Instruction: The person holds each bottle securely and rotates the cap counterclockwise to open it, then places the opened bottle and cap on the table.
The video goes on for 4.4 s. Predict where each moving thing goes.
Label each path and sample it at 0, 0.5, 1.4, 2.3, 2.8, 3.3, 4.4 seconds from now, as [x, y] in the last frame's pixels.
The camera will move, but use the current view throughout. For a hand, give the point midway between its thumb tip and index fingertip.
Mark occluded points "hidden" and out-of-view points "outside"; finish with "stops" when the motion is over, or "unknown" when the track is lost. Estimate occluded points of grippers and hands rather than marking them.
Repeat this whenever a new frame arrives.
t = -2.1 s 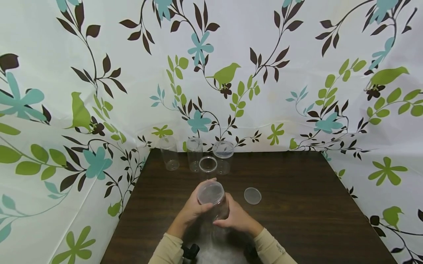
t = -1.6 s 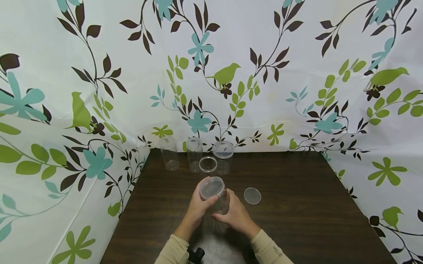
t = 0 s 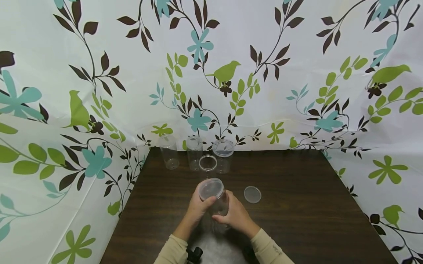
tall clear plastic jar: [218, 206] [218, 213] [220, 210] [220, 217] [220, 207] [219, 216] [221, 206]
translucent round screw lid: [211, 188] [209, 193] [211, 190] [210, 197] [212, 189] [210, 196] [214, 186]
left hand: [212, 190] [208, 195] [211, 192] [211, 199] [211, 191] [207, 195] [213, 190]
right hand: [215, 207] [213, 211] [215, 209] [214, 217] [218, 208] [215, 212] [218, 206]

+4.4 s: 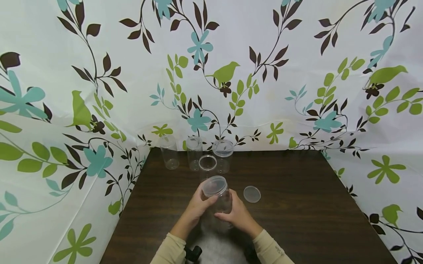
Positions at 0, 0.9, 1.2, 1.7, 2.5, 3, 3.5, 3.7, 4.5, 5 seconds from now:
tall clear plastic jar: [221, 205] [220, 208] [219, 205] [220, 205] [219, 210] [219, 206] [218, 217] [218, 221] [218, 209] [218, 208]
translucent round screw lid: [214, 186] [212, 189] [212, 187] [213, 186] [211, 191] [212, 187] [209, 193] [208, 198] [209, 189] [210, 187]
left hand: [213, 189] [212, 191] [211, 189] [212, 189] [211, 192] [212, 190] [202, 193] [203, 196] [208, 190] [206, 189]
right hand: [218, 205] [216, 208] [216, 205] [217, 206] [215, 210] [216, 207] [212, 216] [212, 222] [213, 209] [214, 208]

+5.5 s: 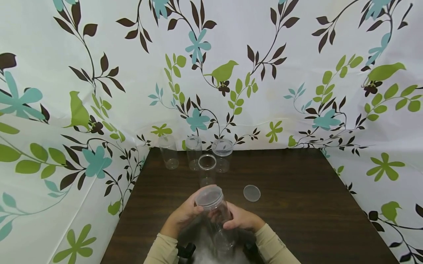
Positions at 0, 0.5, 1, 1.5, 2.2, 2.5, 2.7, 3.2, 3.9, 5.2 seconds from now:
tall clear plastic jar: [218, 219] [218, 203] [219, 204] [218, 223] [218, 209] [217, 204] [218, 208] [215, 218] [218, 201] [218, 202]
translucent round screw lid: [209, 197] [210, 185] [211, 185] [206, 203] [208, 190] [209, 188] [209, 189] [206, 199] [211, 188] [207, 189]
left hand: [208, 198] [209, 189] [207, 187] [199, 195] [205, 192] [207, 190] [203, 190] [206, 199] [209, 189] [207, 188]
right hand: [214, 219] [215, 204] [215, 204] [212, 218] [214, 208] [215, 206] [214, 208] [210, 217] [215, 204] [214, 205]

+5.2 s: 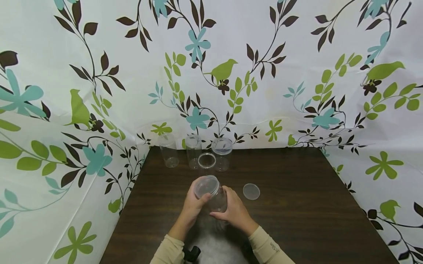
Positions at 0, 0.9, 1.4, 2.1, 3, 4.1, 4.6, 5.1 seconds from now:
tall clear plastic jar: [217, 200] [228, 189] [245, 174] [252, 162] [254, 152] [253, 146] [252, 146] [250, 148]
translucent round screw lid: [206, 187] [201, 186] [204, 187] [213, 190] [217, 192] [223, 201] stops
left hand: [206, 186] [201, 186] [203, 187] [209, 194] [216, 200] [222, 212] [218, 208] [208, 203]
right hand: [213, 203] [227, 192] [245, 177] [253, 166] [255, 157] stops

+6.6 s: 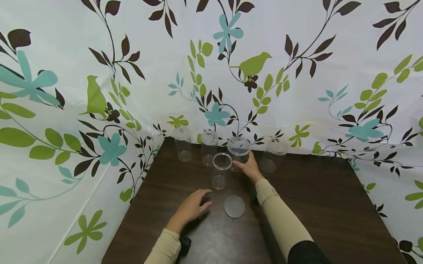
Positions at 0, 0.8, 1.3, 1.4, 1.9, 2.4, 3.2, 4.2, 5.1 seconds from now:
wide clear plastic jar: [238, 155] [254, 171] [230, 210] [229, 212] [227, 214] [229, 211] [227, 214] [224, 209] [224, 202]
wide bluish translucent screw lid: [239, 145] [259, 156] [228, 193] [225, 195] [224, 200] [227, 201] [223, 202] [220, 198] [219, 193]
left hand: [209, 200] [217, 197] [217, 192] [217, 194] [220, 202] [225, 204] [220, 203] [220, 203] [218, 195]
right hand: [239, 156] [259, 171] [234, 205] [232, 207] [226, 213] [230, 210] [228, 213] [223, 210] [222, 205]

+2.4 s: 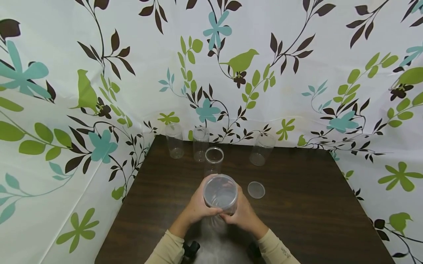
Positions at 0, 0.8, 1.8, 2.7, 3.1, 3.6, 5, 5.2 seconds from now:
wide clear plastic jar: [222, 202] [221, 205] [217, 200] [217, 194] [216, 202] [218, 192] [224, 190] [225, 190]
wide bluish translucent screw lid: [220, 192] [216, 193] [214, 190] [212, 185] [212, 190] [215, 182] [220, 180] [222, 180]
left hand: [218, 195] [214, 194] [213, 194] [211, 187] [209, 192] [213, 185] [220, 183] [221, 184]
right hand: [223, 201] [221, 204] [216, 202] [216, 197] [220, 201] [218, 193] [224, 194] [226, 194]

